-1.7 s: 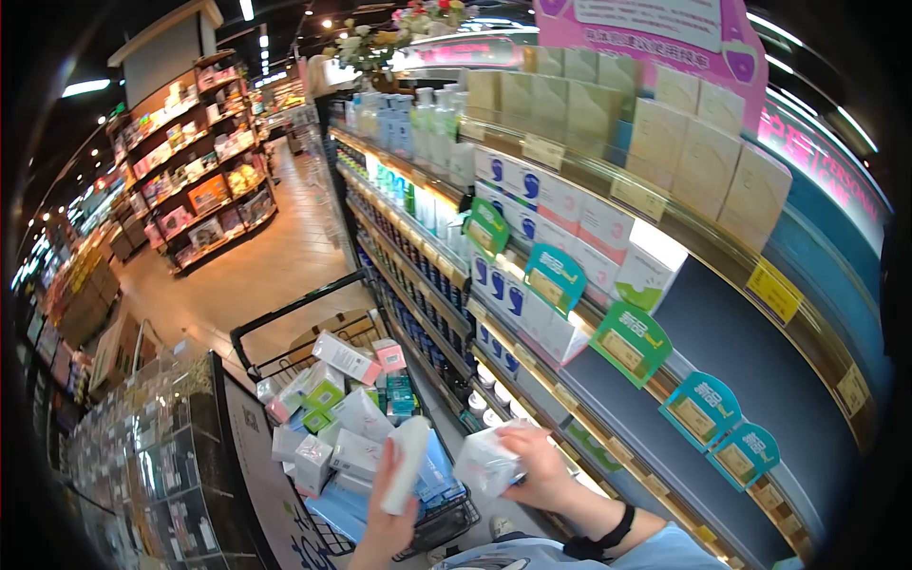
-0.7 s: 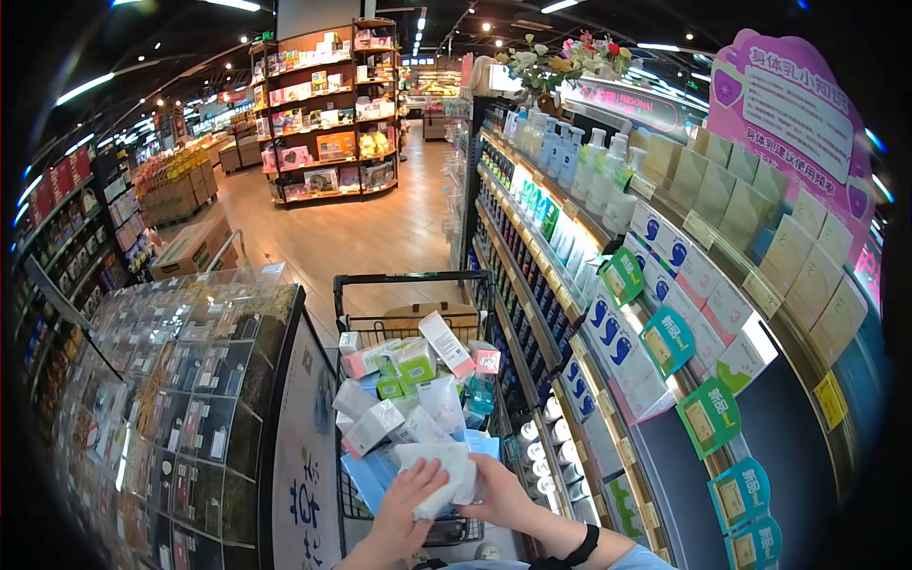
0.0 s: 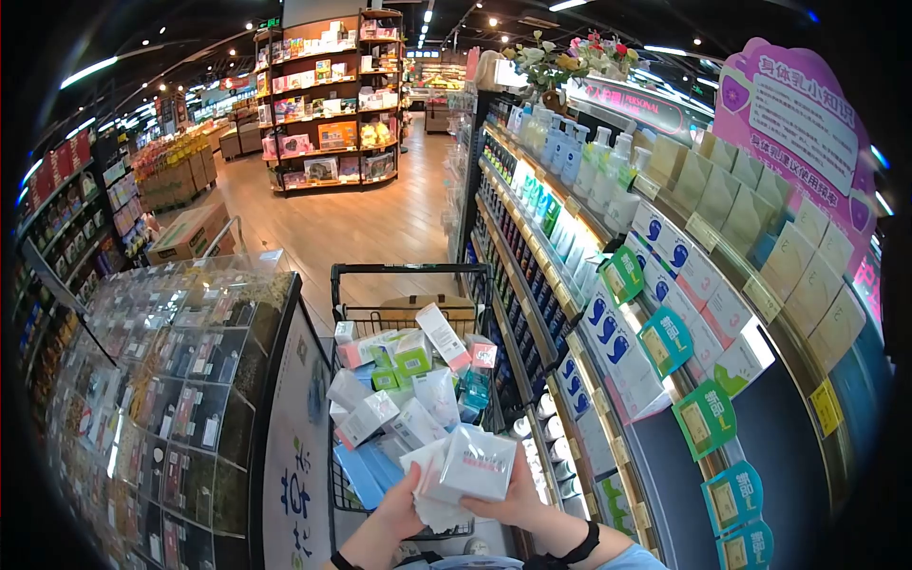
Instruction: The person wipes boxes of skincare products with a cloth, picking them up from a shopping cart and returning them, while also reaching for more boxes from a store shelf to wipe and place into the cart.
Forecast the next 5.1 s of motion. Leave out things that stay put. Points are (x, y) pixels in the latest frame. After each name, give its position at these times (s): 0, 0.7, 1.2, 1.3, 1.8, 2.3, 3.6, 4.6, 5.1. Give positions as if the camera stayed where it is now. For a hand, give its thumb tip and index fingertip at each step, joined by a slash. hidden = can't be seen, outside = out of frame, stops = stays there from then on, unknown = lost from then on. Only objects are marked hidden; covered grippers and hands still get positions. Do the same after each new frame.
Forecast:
white cleaning cloth: (433, 487) (436, 493) (423, 490) (424, 496) (439, 447) (404, 462) (415, 431) (406, 499) (371, 500)
white and pink skincare box: (473, 466) (495, 437) (469, 493) (471, 494) (473, 463) (504, 431) (444, 468) (503, 424) (469, 382)
left hand: (416, 465)/(444, 464) (405, 469)/(437, 466) (396, 462)/(432, 458) (405, 465)/(441, 464) (438, 479)/(436, 437) (372, 456)/(397, 445) (421, 459)/(415, 421) (375, 485)/(400, 485) (343, 491)/(366, 486)
right hand: (459, 503)/(484, 443) (490, 463)/(521, 416) (469, 510)/(493, 430) (465, 522)/(456, 464) (454, 503)/(470, 446) (527, 435)/(511, 414) (441, 471)/(456, 442) (497, 440)/(527, 401) (464, 394)/(487, 353)

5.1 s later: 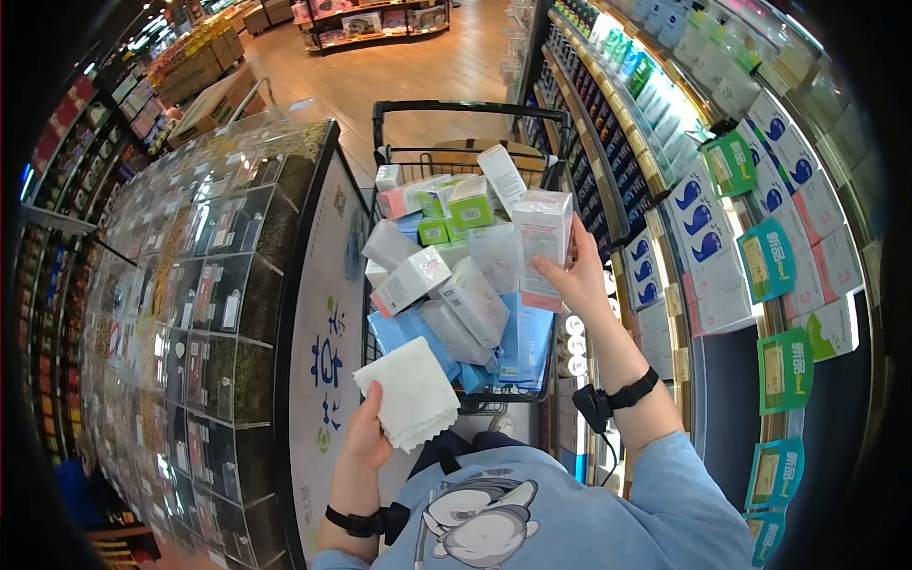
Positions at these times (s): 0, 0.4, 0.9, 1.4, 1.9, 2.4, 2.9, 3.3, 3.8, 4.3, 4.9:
white cleaning cloth: (408, 393) (373, 392) (360, 243) (427, 245) (418, 235) (446, 265) (533, 317) (538, 313) (557, 327) (485, 357) (440, 356)
white and pink skincare box: (544, 248) (441, 180) (421, 230) (460, 247) (446, 240) stops
white and green skincare box: (831, 331) (831, 331) (831, 331) (831, 331) (831, 331) (831, 331) (835, 327) (751, 377) (578, 371) (542, 362) (499, 353)
left hand: (374, 383)/(402, 373) (338, 387)/(363, 374) (351, 256)/(368, 257) (428, 262)/(431, 245) (406, 242)/(411, 238) (427, 290)/(417, 270) (507, 337)/(497, 308) (517, 366)/(521, 317) (549, 389)/(572, 319) (489, 412)/(510, 356) (460, 405)/(454, 343)
right hand: (538, 263)/(571, 214) (428, 208)/(461, 159) (429, 234)/(436, 197) (479, 259)/(488, 235) (665, 348)/(668, 338) (715, 368)/(721, 361) (823, 343)/(844, 345) (739, 413)/(780, 387) (580, 403)/(599, 346) (512, 378)/(528, 315) (507, 369)/(498, 313)

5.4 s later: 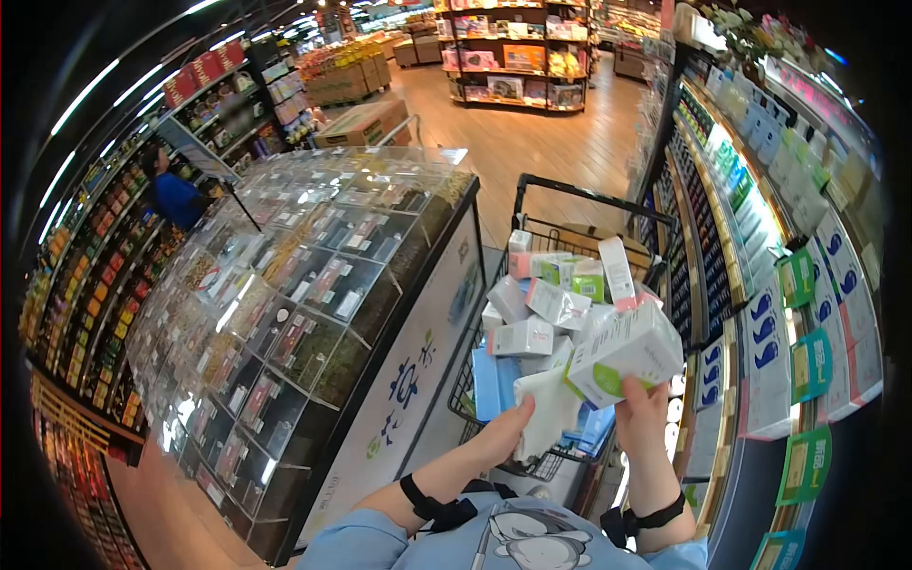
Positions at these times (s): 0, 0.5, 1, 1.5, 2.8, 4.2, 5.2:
white cleaning cloth: (546, 410) (531, 415) (524, 434) (556, 365) (553, 396) (497, 396) (457, 415)
white and green skincare box: (624, 355) (573, 374) (566, 418) (588, 372) (606, 359) (572, 377) (513, 390)
left hand: (532, 395)/(553, 395) (504, 372)/(542, 371) (525, 383)/(550, 400) (553, 393)/(557, 346) (546, 441)/(560, 383) (489, 389)/(508, 386) (455, 420)/(461, 410)
right hand: (620, 381)/(634, 348) (556, 402)/(595, 356) (551, 458)/(568, 376) (568, 395)/(597, 350) (605, 372)/(603, 349) (564, 404)/(608, 351) (516, 402)/(544, 364)

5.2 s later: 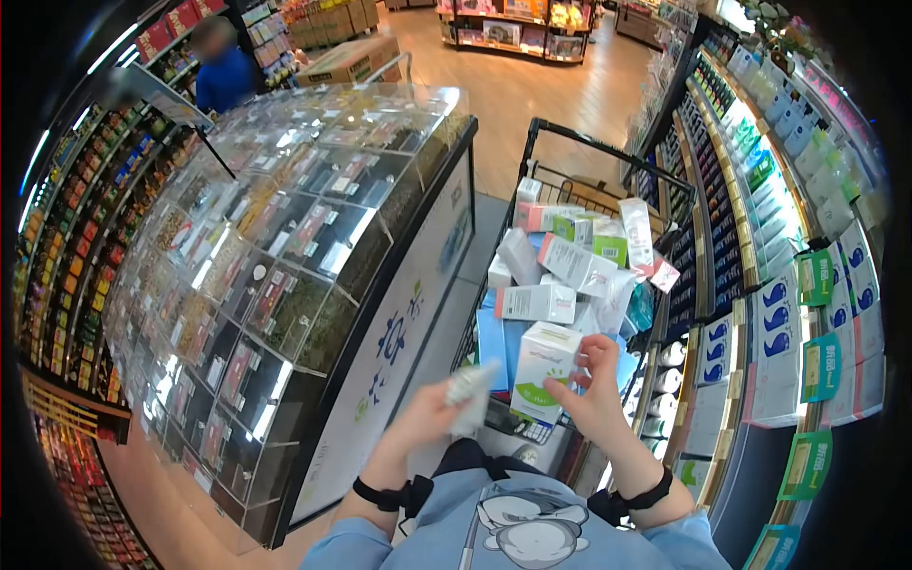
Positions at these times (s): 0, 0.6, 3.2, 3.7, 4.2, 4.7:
white cleaning cloth: (472, 395) (463, 362) hidden hidden hidden (689, 324)
white and green skincare box: (544, 373) (488, 348) hidden hidden hidden (591, 336)
left hand: (470, 402)/(475, 388) (471, 380)/(472, 357) unknown
right hand: (549, 387)/(581, 344) (489, 371)/(499, 334) unknown

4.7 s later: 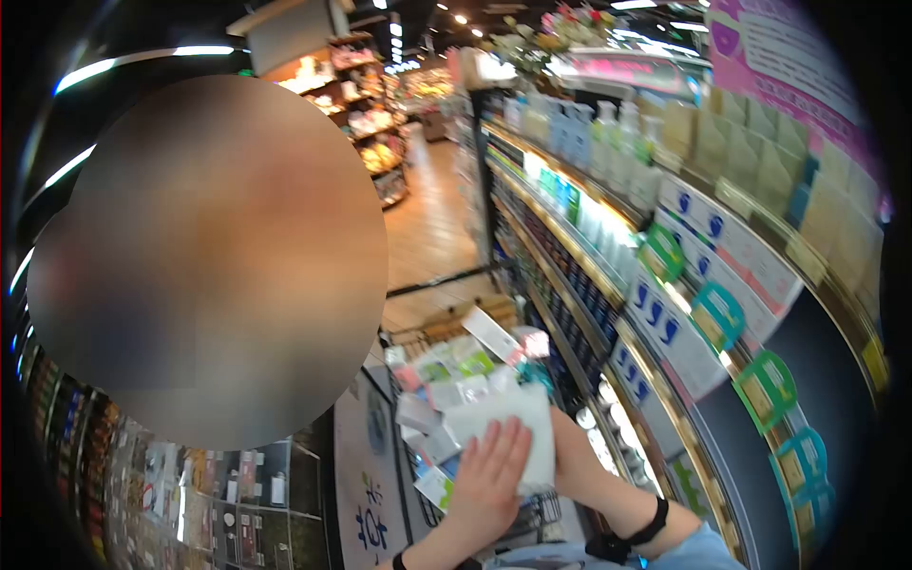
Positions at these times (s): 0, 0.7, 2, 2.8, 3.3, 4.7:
white cleaning cloth: (506, 439) (503, 436) (492, 396) (475, 410) (493, 392) (478, 421)
slim beige skincare box: hidden (538, 428) (522, 392) (531, 388) (527, 395) (490, 430)
left hand: (510, 486)/(523, 431) (517, 469)/(508, 427) (505, 431)/(488, 395) (436, 401)/(468, 398) (489, 418)/(488, 391) (470, 420)/(479, 415)
right hand: (526, 456)/(527, 420) (527, 454)/(521, 424) (523, 409)/(532, 374) (531, 408)/(542, 378) (530, 417)/(540, 385) (505, 451)/(498, 416)

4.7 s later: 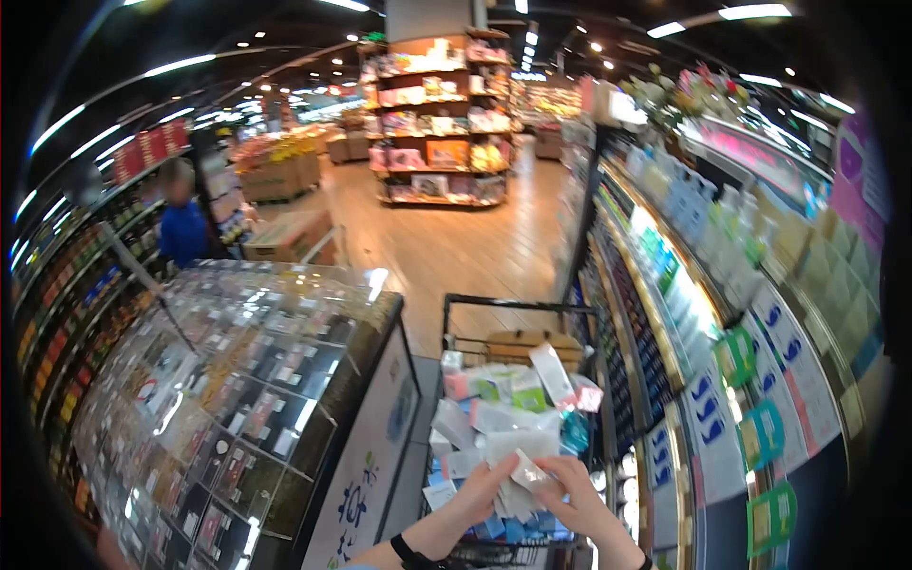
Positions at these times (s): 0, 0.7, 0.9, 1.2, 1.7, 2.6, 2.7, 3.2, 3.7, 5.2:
white cleaning cloth: (519, 459) (529, 459) (532, 474) (531, 482) (457, 452) (511, 444) (543, 446) (651, 472) (721, 490) (496, 444)
slim beige skincare box: (533, 476) (570, 455) (565, 458) (568, 458) (523, 512) (528, 526) (528, 526) hidden hidden hidden
left hand: (513, 457)/(521, 453) (515, 458)/(522, 454) (515, 447)/(536, 452) (518, 452)/(540, 460) (434, 435)/(453, 433) (486, 425)/(510, 422) (525, 424)/(545, 421) (642, 445)/(650, 451) (719, 462)/(724, 461) (497, 483)/(515, 437)
right hand: (535, 498)/(543, 464) (563, 472)/(588, 437) (555, 484)/(581, 438) (558, 482)/(581, 442) (519, 525)/(535, 488) (658, 470)/(666, 459) (740, 467)/(749, 454) unknown

